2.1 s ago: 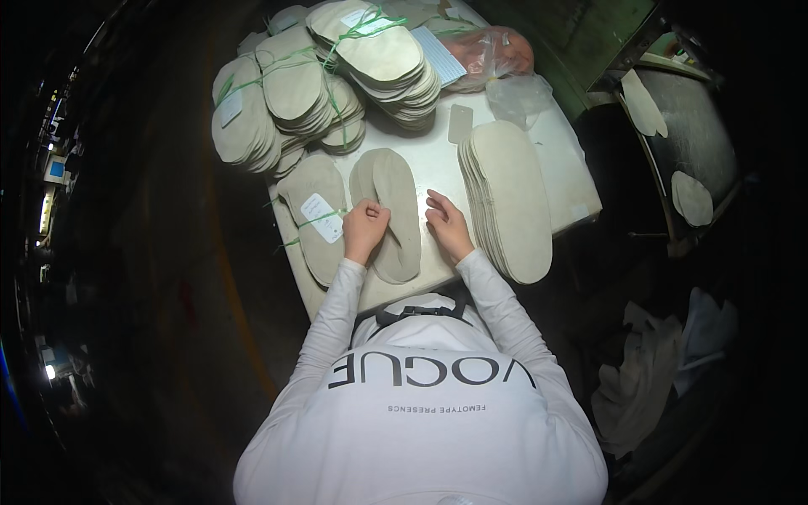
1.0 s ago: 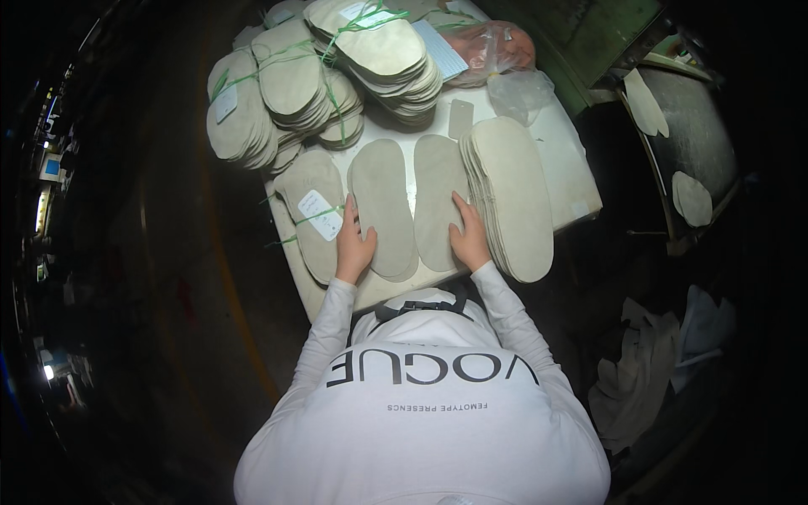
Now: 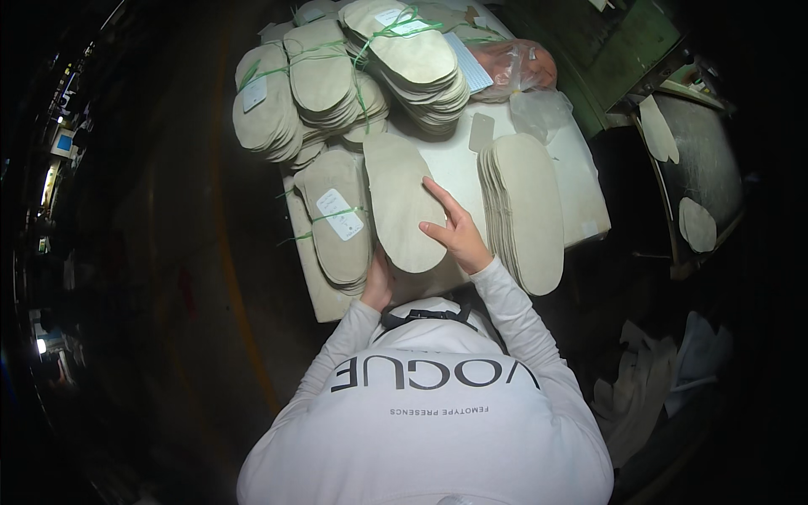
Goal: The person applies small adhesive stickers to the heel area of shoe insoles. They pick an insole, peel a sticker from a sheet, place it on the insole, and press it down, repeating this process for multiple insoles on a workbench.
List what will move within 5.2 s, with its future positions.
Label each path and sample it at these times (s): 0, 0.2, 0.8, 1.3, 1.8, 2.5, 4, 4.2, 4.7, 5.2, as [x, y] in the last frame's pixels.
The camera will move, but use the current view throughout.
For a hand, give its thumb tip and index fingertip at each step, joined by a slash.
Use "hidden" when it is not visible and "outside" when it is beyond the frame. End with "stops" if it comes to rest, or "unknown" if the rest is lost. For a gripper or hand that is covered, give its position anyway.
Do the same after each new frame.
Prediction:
beige insole: [404, 202] [403, 214] [417, 217] [540, 202] [537, 208] stops
beige insole: [402, 220] [401, 223] [421, 219] [544, 204] hidden hidden hidden hidden hidden hidden
beige insole: hidden hidden [411, 219] [411, 219] [411, 219] [445, 205] [405, 230] [405, 231] [478, 230] [544, 277]
beige insole: hidden hidden hidden hidden hidden [400, 218] [401, 232] [402, 233] [458, 229] [499, 269]
left hand: [380, 240]/[387, 233] [385, 242]/[397, 237] [416, 263]/[420, 254] [393, 246]/[380, 226] [394, 248]/[373, 223] [394, 257]/[377, 234] [395, 257]/[392, 247] [400, 260]/[395, 247] [418, 260]/[428, 260] [442, 233]/[495, 259]
right hand: [421, 231]/[425, 181] [422, 255]/[420, 218] [437, 225]/[435, 204] [558, 220]/[562, 185] [553, 229]/[561, 201] [455, 247]/[464, 223] [411, 264]/[412, 222] [432, 251]/[435, 218] [472, 205]/[457, 177] [519, 231]/[512, 169]

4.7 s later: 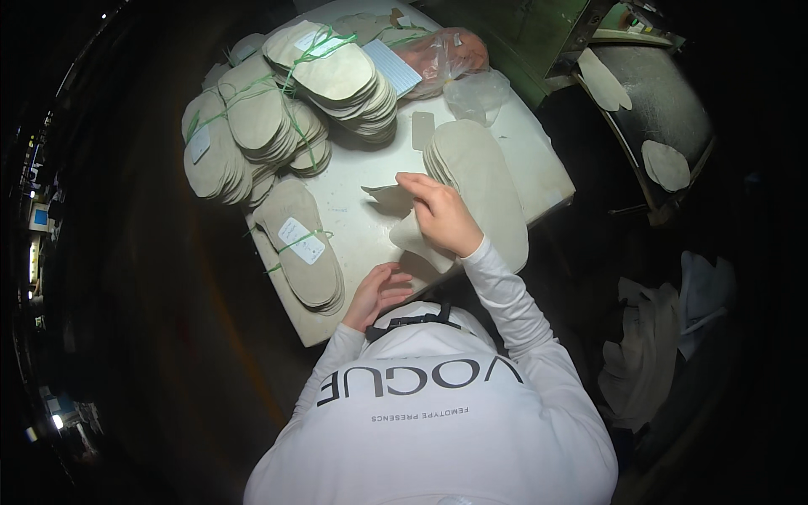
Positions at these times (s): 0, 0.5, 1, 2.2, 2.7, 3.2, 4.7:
stack of beige insoles: [480, 192] [480, 192] [480, 192] [477, 201] [411, 200] stops
beige insole: [414, 227] [467, 260] [497, 168] hidden hidden hidden hidden
beige insole: [413, 230] [455, 259] [483, 171] hidden hidden hidden hidden
blue-white sticker sheet: [393, 68] [393, 68] [393, 68] [393, 68] [393, 68] [393, 68] [421, 202]
left hand: [387, 268]/[398, 266] [396, 238]/[454, 251] [459, 128]/[448, 103] [470, 216]/[436, 192] [413, 217]/[390, 197] [365, 248]/[368, 239] [386, 212]/[379, 192]
right hand: [421, 203]/[401, 179] [461, 218]/[436, 160] [513, 229]/[533, 188] [498, 194]/[477, 190] [432, 175]/[436, 158] [405, 134]/[412, 130] [434, 217]/[423, 193]

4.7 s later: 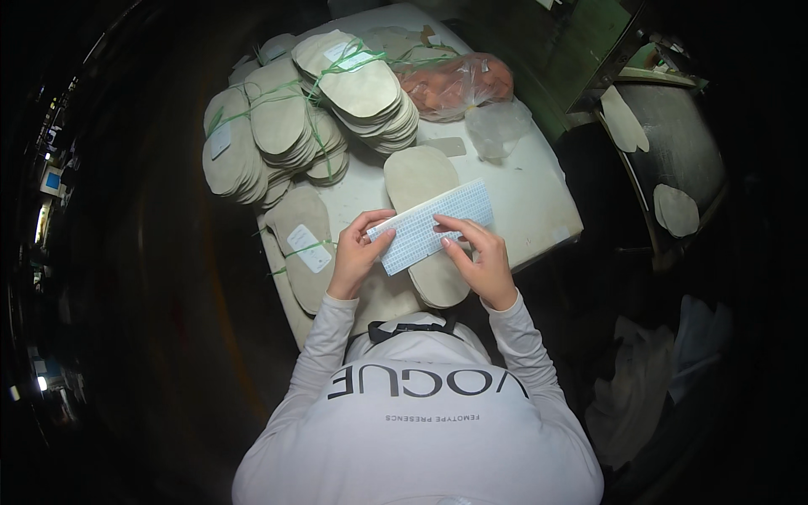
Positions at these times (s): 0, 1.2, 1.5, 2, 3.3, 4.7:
blue-white sticker sheet: [431, 227] [435, 256] [418, 249] [415, 241] [383, 252] [392, 304]
left hand: [395, 232]/[391, 212] [379, 236]/[391, 236] [359, 225]/[370, 227] [352, 228]/[359, 224] [316, 244]/[324, 239] [408, 281]/[409, 279]
right hand: [442, 244]/[433, 219] [396, 239]/[396, 229] [454, 205]/[457, 201] [501, 234]/[503, 235] [414, 216]/[418, 189] [450, 281]/[458, 243]

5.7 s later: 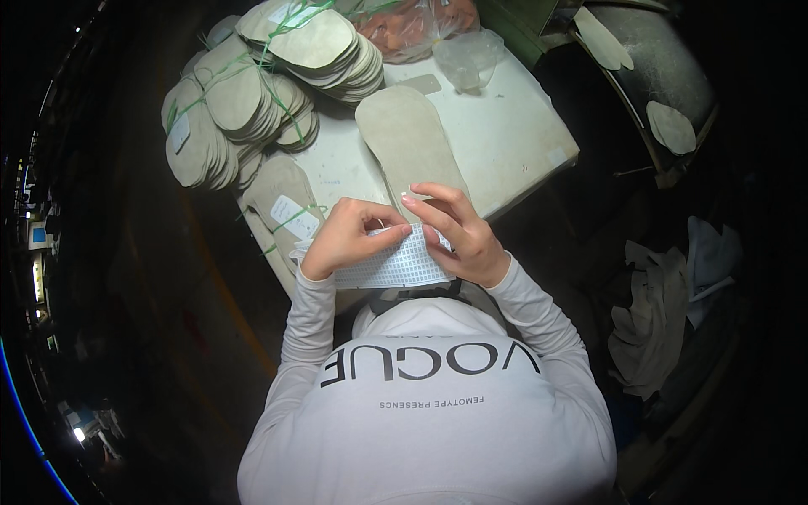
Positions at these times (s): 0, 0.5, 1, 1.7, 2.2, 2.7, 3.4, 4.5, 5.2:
stack of beige insoles: [413, 164] [413, 164] [413, 164] [413, 164] [413, 164] [413, 164] [415, 166] [425, 182] [425, 182]
blue-white sticker sheet: [385, 259] [341, 207] [354, 198] stops
left hand: [405, 231]/[404, 229] [326, 178]/[331, 170] [434, 248]/[434, 235] [361, 93]/[359, 80] [421, 242]/[423, 225] [422, 238]/[418, 229] [400, 184]/[376, 181] [364, 108]/[356, 105] [432, 264]/[432, 255]
right hand: [428, 229]/[408, 199] [433, 181]/[429, 149] [399, 169]/[405, 165] [460, 138]/[463, 135] [443, 146]/[444, 143] [473, 142]/[473, 137] [431, 180]/[461, 187] [454, 179]/[450, 153] [443, 158]/[439, 132]

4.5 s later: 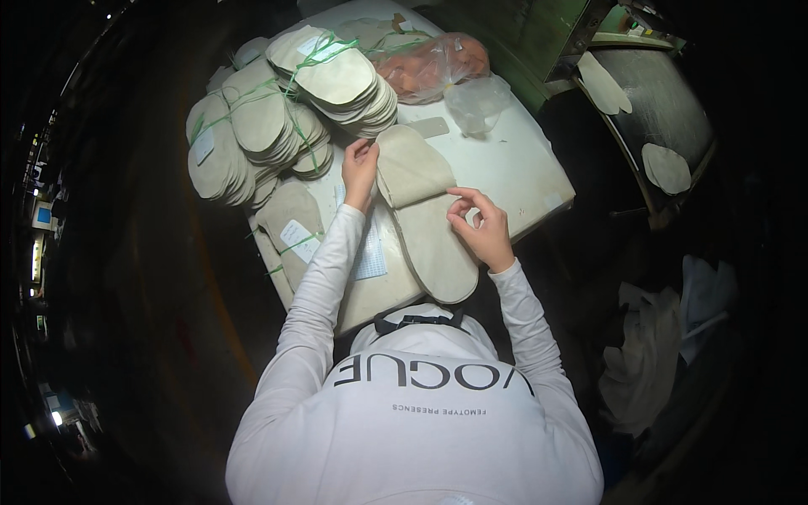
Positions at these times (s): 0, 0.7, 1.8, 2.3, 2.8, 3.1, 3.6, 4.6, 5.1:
left hand: [377, 145]/[369, 141] [428, 296]/[429, 288] [396, 218]/[394, 204] [441, 303]/[437, 294] [420, 261]/[420, 253] [436, 297]/[435, 288] [420, 282]/[426, 267] [399, 223]/[396, 208] [441, 297]/[442, 284]
right hand: [454, 218]/[452, 193] [445, 198]/[444, 173] [470, 193]/[469, 170] [422, 218]/[411, 192] [457, 206]/[452, 188] [453, 201]/[449, 190] [424, 222]/[406, 201] [478, 194]/[476, 152] [454, 204]/[441, 165]

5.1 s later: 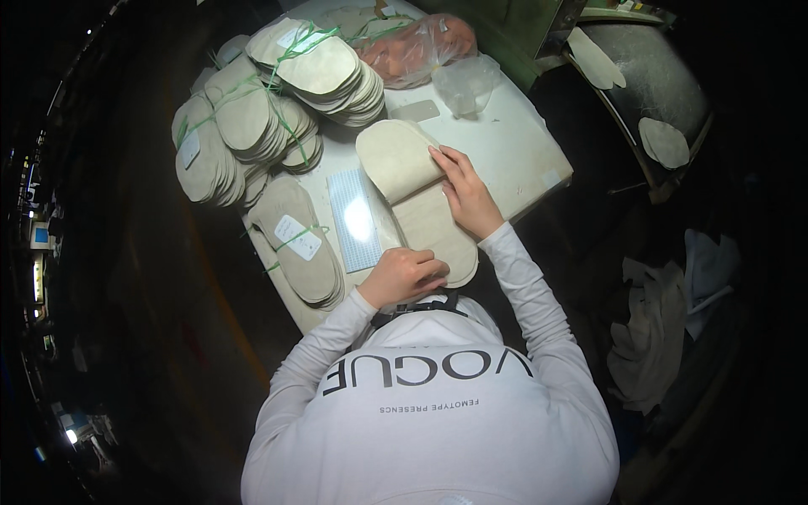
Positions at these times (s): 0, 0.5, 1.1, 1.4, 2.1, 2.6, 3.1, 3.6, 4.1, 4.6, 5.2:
blue-white sticker sheet: [355, 221] [355, 221] [368, 225] [337, 217] [387, 265] [382, 274] [381, 277] [382, 276] [380, 278] [381, 268] [383, 276]
left hand: [442, 284]/[442, 270] [398, 227]/[401, 215] [351, 215]/[338, 210] [310, 210]/[311, 205] [382, 251]/[381, 243] [381, 251]/[379, 250] [382, 254]/[380, 252] [384, 253]/[382, 252] [386, 256]/[387, 252] [376, 247]/[379, 238] [392, 254]/[391, 246]
right hand: [449, 188]/[432, 149] [479, 168]/[475, 145] [395, 146]/[411, 125] [403, 125]/[414, 101] [419, 230]/[423, 227] [414, 238]/[412, 227] [408, 241]/[397, 222] [406, 241]/[388, 211] [401, 247]/[379, 217] [410, 223]/[404, 176] [398, 239]/[363, 209]

